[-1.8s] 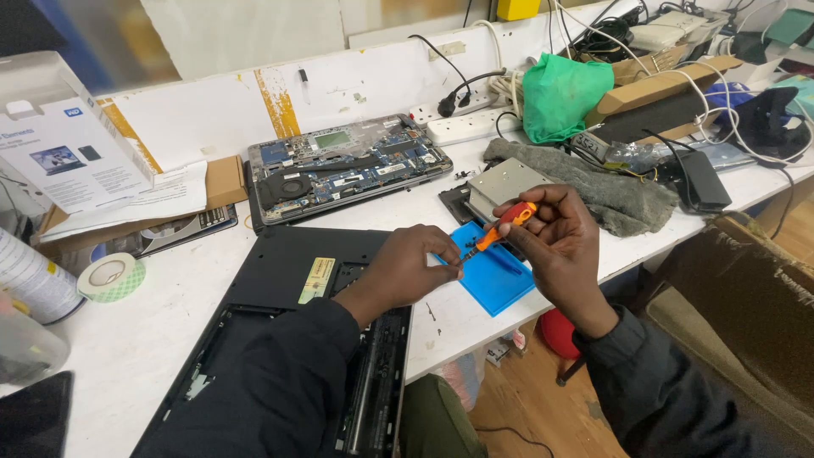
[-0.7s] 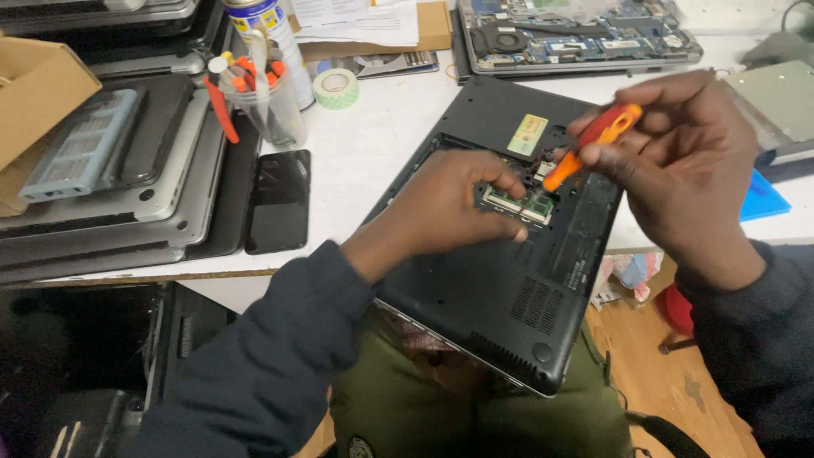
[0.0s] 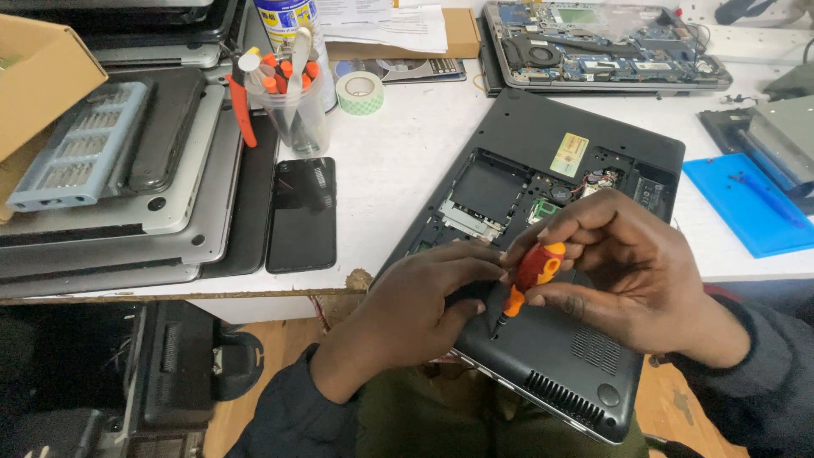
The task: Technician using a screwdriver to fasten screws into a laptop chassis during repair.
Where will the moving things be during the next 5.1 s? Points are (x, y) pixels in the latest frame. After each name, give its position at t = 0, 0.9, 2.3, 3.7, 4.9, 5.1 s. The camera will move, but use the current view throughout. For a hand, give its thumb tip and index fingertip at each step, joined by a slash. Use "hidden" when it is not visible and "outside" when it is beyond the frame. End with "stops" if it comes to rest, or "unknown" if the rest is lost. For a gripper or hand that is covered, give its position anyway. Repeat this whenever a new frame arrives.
red and orange screwdriver: (528, 277) (518, 319) (524, 319) (572, 300) (560, 280) (557, 278)
left hand: (477, 302)/(503, 277) (467, 321)/(504, 295) (446, 253)/(472, 231) (509, 263)/(530, 232) (495, 267)/(522, 231) (499, 261)/(525, 233)
right hand: (544, 303)/(549, 241) (527, 363)/(533, 306) (526, 359)/(550, 303) (568, 318)/(571, 316) (545, 292)/(569, 292) (573, 301)/(552, 291)

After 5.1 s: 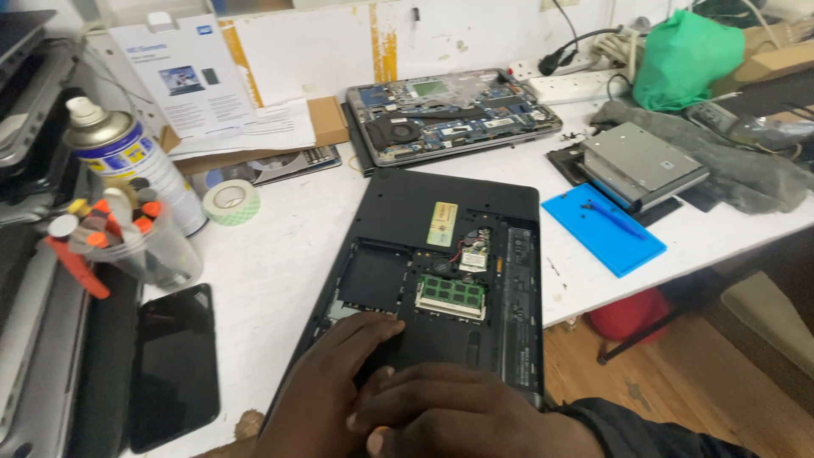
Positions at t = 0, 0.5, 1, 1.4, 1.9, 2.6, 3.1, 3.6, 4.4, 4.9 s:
red and orange screwdriver: (379, 439) (392, 430) hidden hidden hidden hidden hidden outside outside outside
left hand: (382, 367)/(401, 328) (384, 375)/(402, 327) (384, 371)/(403, 326) (376, 387)/(405, 325) (385, 366)/(402, 326) (385, 369)/(401, 325) (387, 374)/(401, 330) (399, 376)/(402, 349) outside/(348, 445) outside
right hand: outside/(380, 452) (399, 455)/(390, 439) (407, 449)/(413, 447) outside/(381, 442) (404, 447)/(422, 456) outside/(399, 443) outside/(405, 451) outside outside outside

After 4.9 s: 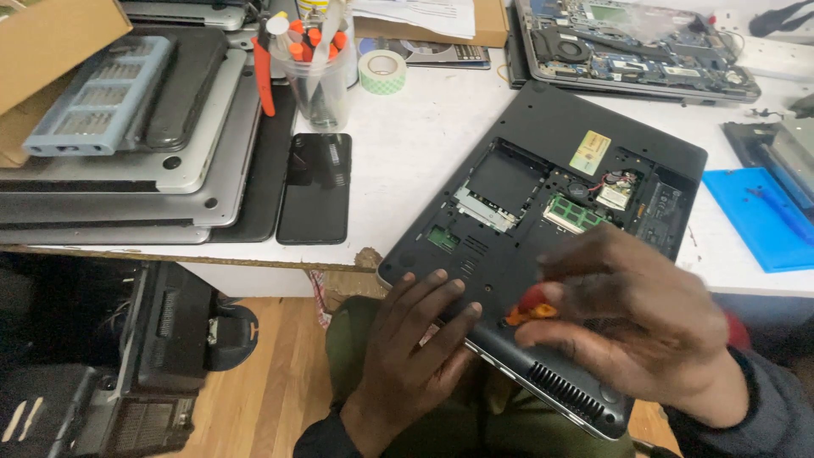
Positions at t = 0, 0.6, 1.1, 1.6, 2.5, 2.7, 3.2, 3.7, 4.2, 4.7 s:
red and orange screwdriver: (532, 308) (537, 299) (537, 291) (539, 288) (541, 303) (533, 286) (541, 306) (528, 293) (546, 281) (543, 281)
left hand: (472, 334)/(478, 309) (473, 336)/(479, 309) (473, 340)/(481, 307) (490, 347)/(479, 308) (497, 358)/(480, 300) (480, 281)/(487, 262) (485, 268)/(494, 239) (485, 267)/(493, 242) (487, 261)/(493, 235) (486, 258)/(492, 235)
right hand: (520, 342)/(542, 300) (543, 330)/(557, 299) (559, 314)/(561, 298) (531, 326)/(560, 280) (548, 330)/(556, 302) (553, 329)/(543, 274) (521, 336)/(576, 315) (538, 329)/(542, 277) (556, 315)/(583, 262) (550, 309)/(572, 264)

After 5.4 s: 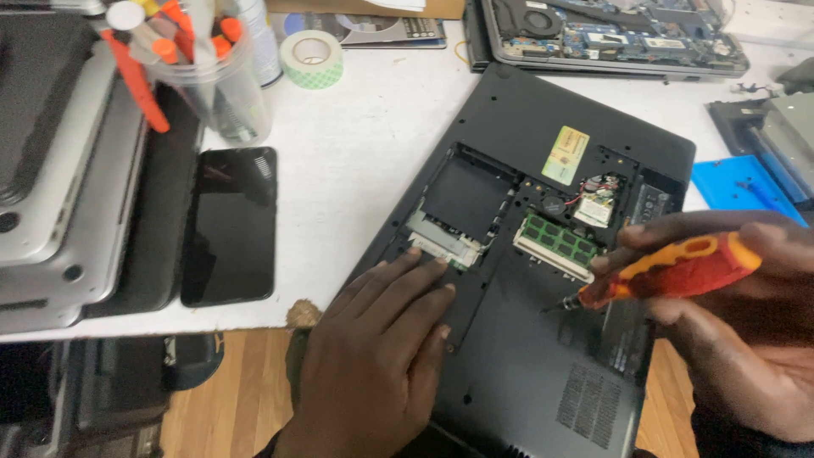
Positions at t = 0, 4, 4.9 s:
red and orange screwdriver: (661, 274) (617, 145) (617, 154)
right hand: (666, 315)/(740, 231) (639, 160)/(652, 145) (651, 171)/(639, 146)

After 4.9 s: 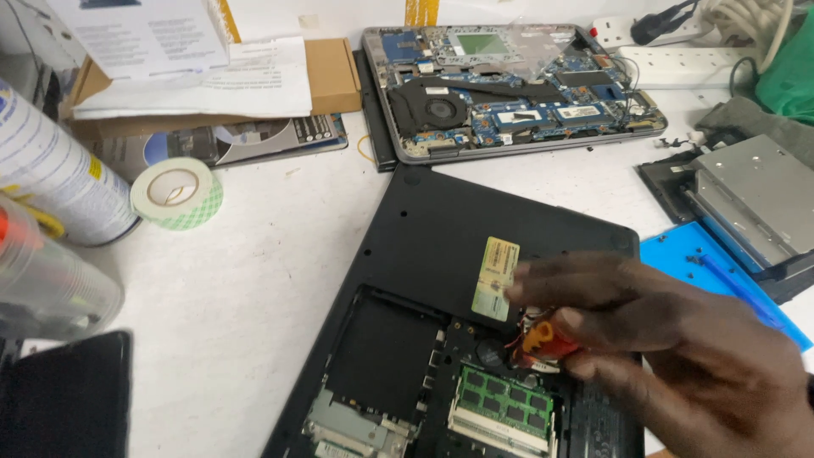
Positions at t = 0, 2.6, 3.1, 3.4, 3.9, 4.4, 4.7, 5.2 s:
red and orange screwdriver: (542, 342) outside outside (731, 388) outside outside hidden hidden
right hand: (589, 366)/(567, 336) outside outside (791, 401)/(772, 327) outside outside unknown

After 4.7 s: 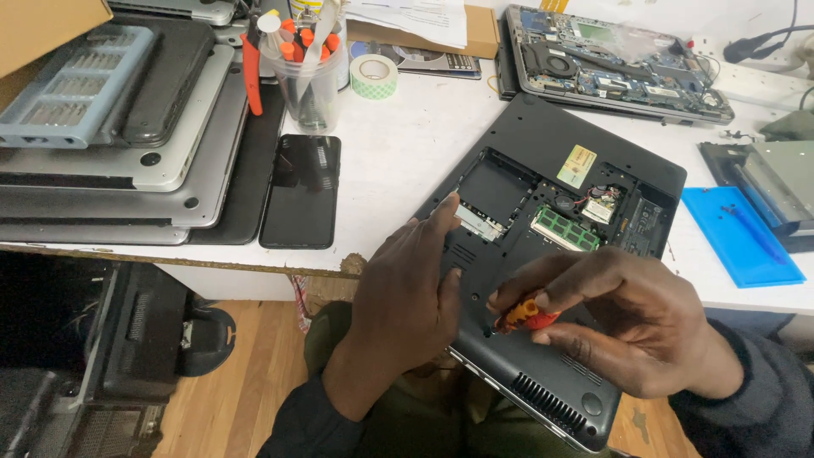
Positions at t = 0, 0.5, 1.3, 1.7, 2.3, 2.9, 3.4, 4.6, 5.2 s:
red and orange screwdriver: (524, 314) (527, 313) (521, 300) (533, 302) (526, 302) (511, 291) (525, 297) (520, 299) (526, 322)
left hand: (455, 269)/(454, 199) (458, 269)/(455, 200) (459, 266)/(458, 195) (464, 265)/(466, 200) (457, 271)/(465, 206) (422, 313)/(441, 220) (426, 307)/(441, 215) (428, 312)/(444, 221) (426, 312)/(444, 223)
right hand: (549, 335)/(545, 307) (558, 328)/(553, 304) (535, 328)/(537, 284) (546, 340)/(552, 295) (551, 340)/(552, 310) (543, 326)/(529, 307) (534, 337)/(528, 301) (539, 329)/(532, 303) (540, 362)/(528, 312)

